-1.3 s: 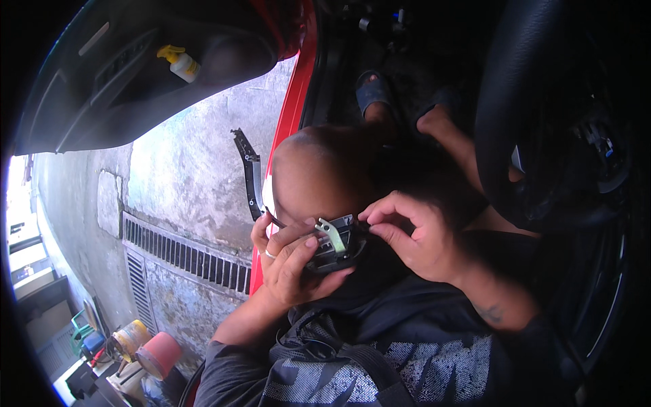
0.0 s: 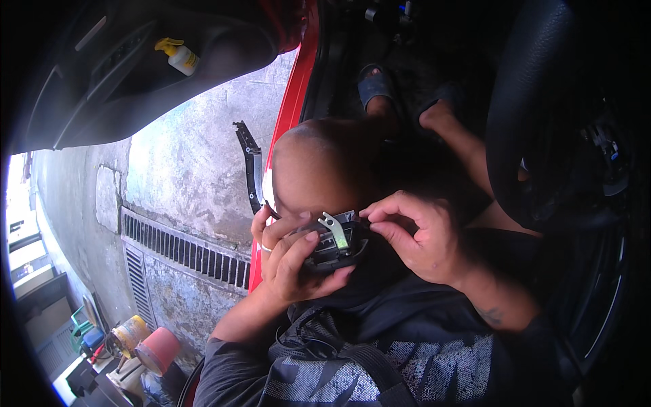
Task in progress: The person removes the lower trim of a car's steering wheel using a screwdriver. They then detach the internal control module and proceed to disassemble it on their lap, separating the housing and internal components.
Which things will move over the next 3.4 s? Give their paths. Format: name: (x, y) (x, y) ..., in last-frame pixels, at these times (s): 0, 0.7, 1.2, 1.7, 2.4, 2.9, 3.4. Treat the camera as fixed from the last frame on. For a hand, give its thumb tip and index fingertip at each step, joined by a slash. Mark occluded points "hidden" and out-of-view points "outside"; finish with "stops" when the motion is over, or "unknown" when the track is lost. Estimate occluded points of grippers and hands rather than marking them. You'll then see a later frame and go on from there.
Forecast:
left hand: (346, 265)/(311, 230) (349, 268)/(312, 230) (351, 263)/(317, 228) (352, 265)/(322, 229) (356, 262)/(327, 227) stops
right hand: (375, 224)/(375, 215) (375, 226)/(374, 217) (377, 225)/(376, 217) (379, 226)/(376, 219) (375, 225)/(373, 219) (374, 229)/(371, 217) (386, 230)/(387, 221)

